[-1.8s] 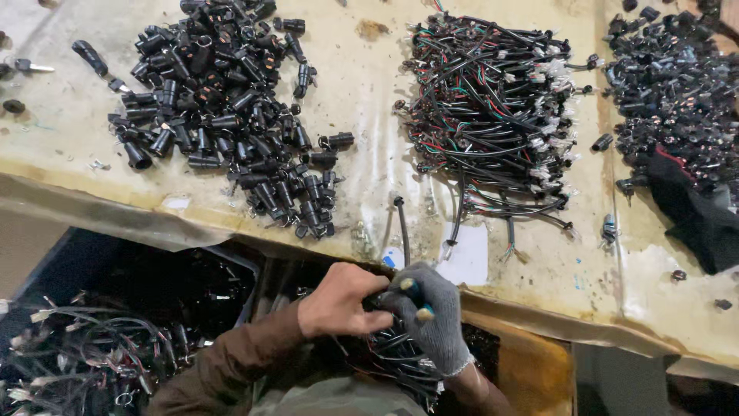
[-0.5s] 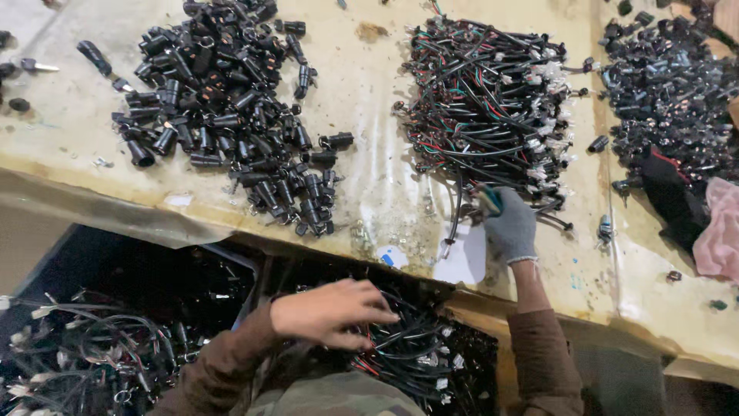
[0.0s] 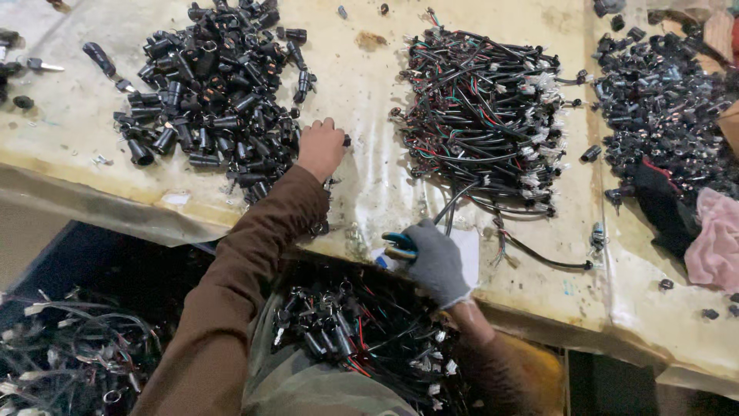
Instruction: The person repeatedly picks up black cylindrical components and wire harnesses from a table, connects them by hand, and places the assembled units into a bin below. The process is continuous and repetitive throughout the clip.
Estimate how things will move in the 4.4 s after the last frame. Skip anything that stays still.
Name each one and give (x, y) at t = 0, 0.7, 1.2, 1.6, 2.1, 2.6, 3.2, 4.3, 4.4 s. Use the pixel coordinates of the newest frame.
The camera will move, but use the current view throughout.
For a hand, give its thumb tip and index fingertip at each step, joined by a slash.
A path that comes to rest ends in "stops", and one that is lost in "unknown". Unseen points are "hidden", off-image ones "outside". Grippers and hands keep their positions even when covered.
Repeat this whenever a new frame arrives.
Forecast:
blue-handled pliers: (400, 246) (404, 255) (407, 321) (430, 322) (478, 322) (482, 338) (507, 230) (394, 248) (394, 247)
black cylindrical lock barrel: (339, 140) (369, 263) (371, 322) (376, 317) (394, 357) (393, 360) (364, 359) hidden hidden
black wire harness: (453, 203) (460, 220) (383, 247) (398, 252) (418, 279) (416, 283) (399, 350) hidden hidden
black cylindrical lock barrel: (310, 222) (310, 222) (310, 222) (310, 222) (310, 222) (310, 222) (310, 222) (361, 199) (366, 208)
black wire harness: (540, 255) (540, 255) (540, 255) (540, 255) (540, 255) (540, 255) (549, 272) (465, 255) (465, 252)
left hand: (343, 152)/(340, 140) (372, 245)/(381, 260) (383, 351)/(381, 333) (386, 329)/(383, 312) (401, 377)/(407, 350) (403, 382)/(401, 356) (350, 402)/(389, 375) (367, 211)/(361, 190) (371, 224)/(362, 199)
right hand: (394, 260)/(405, 245) (404, 264)/(409, 249) (384, 330)/(386, 311) (388, 312)/(404, 305) (504, 324)/(463, 331) (487, 324)/(459, 343) (493, 226)/(514, 231) (387, 258)/(399, 231) (389, 265)/(397, 237)

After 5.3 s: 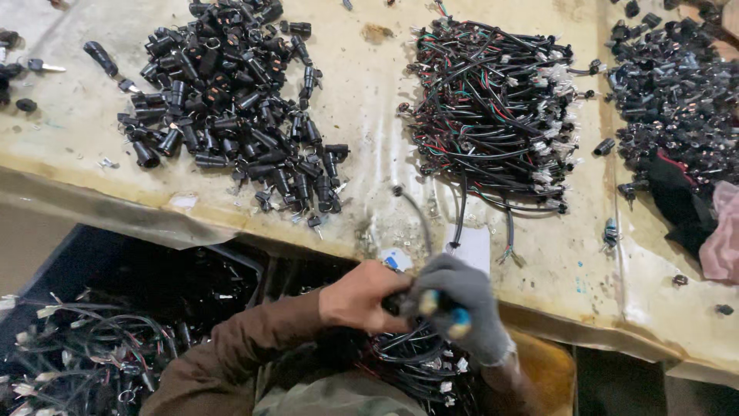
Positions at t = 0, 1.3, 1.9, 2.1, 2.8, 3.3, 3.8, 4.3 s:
blue-handled pliers: (442, 312) (458, 149) (395, 234) (402, 233) (408, 239) (415, 286) (486, 305) (460, 273)
black cylindrical lock barrel: (395, 303) (378, 352) hidden hidden hidden hidden hidden hidden
black wire harness: (421, 225) (413, 356) hidden hidden hidden hidden hidden hidden
black cylindrical lock barrel: (336, 151) (336, 151) (335, 148) (344, 147) (380, 259) (377, 305) (403, 336) (397, 313)
black wire harness: hidden (446, 161) (450, 191) (460, 187) (460, 194) (395, 221) (423, 260) (416, 237)
left hand: (405, 324)/(408, 300) (368, 389)/(381, 368) (352, 157)/(349, 137) (356, 156)/(349, 145) (387, 248)/(396, 259) (390, 321)/(386, 301) (415, 353)/(415, 328) (405, 327)/(400, 309)
right hand: (419, 310)/(425, 295) (434, 151)/(452, 148) (388, 244)/(393, 231) (394, 246)/(406, 227) (395, 248)/(407, 230) (381, 303)/(393, 284) (510, 318)/(468, 318) (435, 263)/(427, 286)

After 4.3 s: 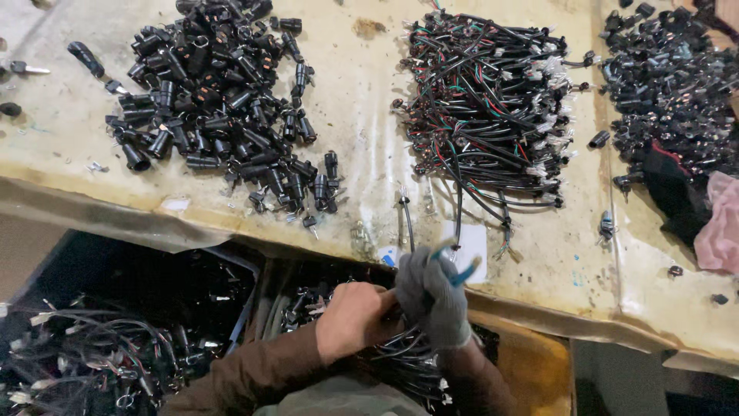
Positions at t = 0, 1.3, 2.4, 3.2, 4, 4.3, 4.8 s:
blue-handled pliers: (454, 268) (466, 213) (513, 173) (412, 262) (378, 226) (381, 232) (469, 240)
black cylindrical lock barrel: (390, 310) (372, 343) hidden hidden hidden hidden hidden
black wire harness: (410, 233) (410, 346) hidden hidden hidden hidden hidden
bunch of black wire harnesses: (479, 176) (466, 202) (457, 202) (477, 200) stops
black cylindrical lock barrel: (330, 164) (330, 164) (330, 164) (330, 164) (363, 166) (376, 210) (363, 281)
black wire harness: hidden hidden hidden (440, 227) hidden hidden (425, 237)
left hand: (400, 324)/(396, 305) (360, 384)/(396, 364) (341, 347)/(359, 314) (333, 278)/(338, 260) (366, 178)/(361, 154) (390, 229)/(371, 203) (384, 298)/(384, 284)
right hand: (429, 259)/(422, 282) (460, 225)/(469, 206) (497, 171)/(516, 167) (406, 259)/(406, 243) (387, 239)/(384, 211) (382, 234)/(385, 224) (432, 227)/(449, 219)

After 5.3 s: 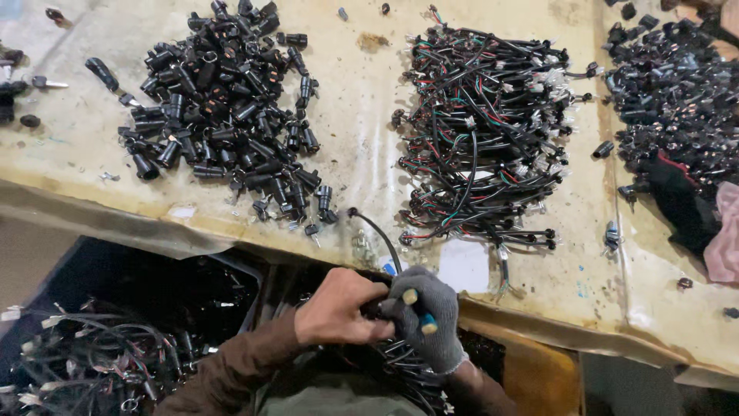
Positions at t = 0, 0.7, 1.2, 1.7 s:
blue-handled pliers: (419, 311) (479, 343) (415, 232) (391, 241)
black cylindrical lock barrel: (374, 310) (388, 349) (374, 347) hidden
black wire harness: (382, 237) (390, 268) (407, 351) hidden
black cylindrical lock barrel: (324, 201) (324, 201) (324, 201) (338, 191)
left hand: (385, 331)/(376, 308) (409, 368)/(409, 343) (343, 396)/(380, 366) (349, 201)/(341, 182)
right hand: (383, 299)/(392, 289) (474, 353)/(447, 353) (400, 234)/(418, 219) (391, 256)/(398, 227)

